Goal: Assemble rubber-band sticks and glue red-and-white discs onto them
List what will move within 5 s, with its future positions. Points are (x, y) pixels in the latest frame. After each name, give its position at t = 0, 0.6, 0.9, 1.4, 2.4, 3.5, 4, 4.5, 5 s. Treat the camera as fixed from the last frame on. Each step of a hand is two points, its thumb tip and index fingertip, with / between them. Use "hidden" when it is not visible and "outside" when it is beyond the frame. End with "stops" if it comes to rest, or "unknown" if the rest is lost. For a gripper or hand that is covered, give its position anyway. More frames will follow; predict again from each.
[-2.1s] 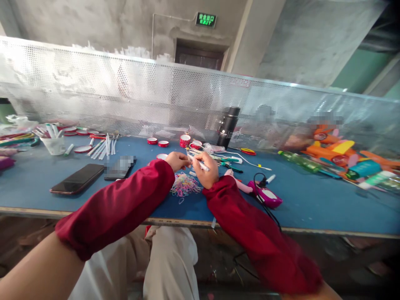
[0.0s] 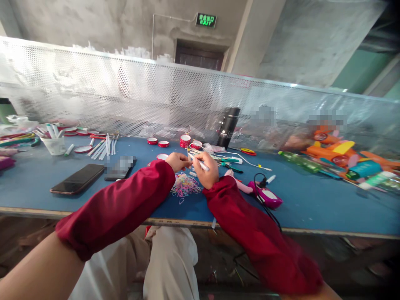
right hand: (194, 159)/(194, 160) (195, 159)/(195, 159) (196, 158)/(196, 160) (196, 158)/(196, 160) (196, 159)/(196, 160) (196, 158)/(196, 160) (197, 157)/(196, 157) (188, 163)/(194, 154) (187, 166)/(195, 152)

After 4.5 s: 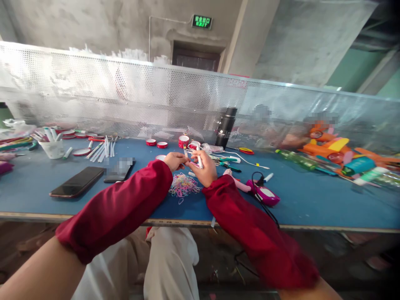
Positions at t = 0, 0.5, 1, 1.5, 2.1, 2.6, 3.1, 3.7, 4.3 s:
white marker pen: (199, 159) (200, 160) (203, 158) (199, 157) (152, 180) (163, 198) (195, 159) (193, 162) (193, 163)
short white stick with rubber band: (186, 154) (186, 155) (184, 148) (161, 124) (143, 124) (170, 141) (182, 156) stops
white folded tissue: hidden hidden hidden (138, 194) (129, 193) (147, 209) (147, 214) stops
left hand: (190, 159)/(189, 161) (189, 158)/(189, 161) (189, 153)/(187, 157) (168, 129)/(167, 131) (153, 128)/(153, 130) (177, 145)/(175, 147) (189, 162)/(184, 164) stops
right hand: (186, 164)/(192, 154) (185, 166)/(193, 153) (190, 161)/(198, 152) (190, 157)/(193, 150) (131, 200)/(140, 188) (148, 203)/(157, 193) (193, 156)/(192, 153) (189, 160)/(190, 161) (189, 160)/(190, 162)

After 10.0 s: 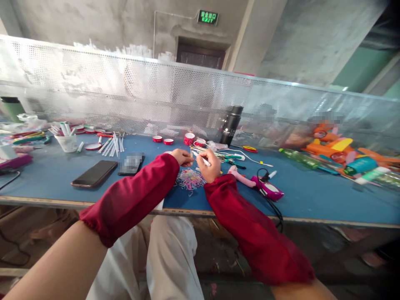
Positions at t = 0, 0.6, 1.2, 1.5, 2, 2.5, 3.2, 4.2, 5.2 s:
white marker pen: (202, 159) (203, 159) (212, 153) (209, 155) (202, 158) stops
right hand: (199, 156)/(199, 158) (200, 156)/(200, 157) (208, 151)/(208, 151) (206, 152)/(206, 152) (199, 157)/(199, 157) stops

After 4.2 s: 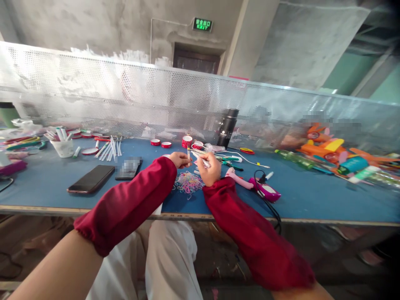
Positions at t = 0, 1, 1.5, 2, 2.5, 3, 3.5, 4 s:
white marker pen: (202, 160) (201, 161) (202, 161) (201, 162) (201, 161) (210, 156) (218, 158) (215, 165)
right hand: (199, 158)/(199, 159) (197, 159)/(197, 160) (197, 159)/(197, 160) (198, 159)/(197, 160) (198, 158)/(197, 158) (206, 152)/(202, 152) (213, 159)/(212, 155) (214, 166)/(212, 160)

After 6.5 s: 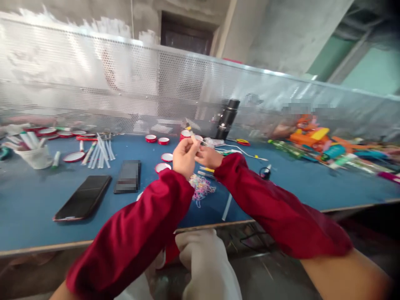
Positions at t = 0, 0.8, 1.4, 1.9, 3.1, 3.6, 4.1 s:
short white stick with rubber band: (193, 137) (203, 157) (200, 158) (201, 158) (197, 155) (199, 158) (196, 153)
left hand: (201, 140)/(200, 145) (208, 164)/(203, 164) (204, 162)/(198, 159) (202, 168)/(204, 167) (198, 156)/(196, 157) (200, 157)/(198, 159) (202, 158)/(201, 156)
right hand: (199, 156)/(199, 151) (214, 167)/(213, 163) (210, 168)/(208, 165) (211, 165)/(210, 160) (222, 165)/(220, 162) (217, 166)/(216, 164) (216, 166)/(215, 164)

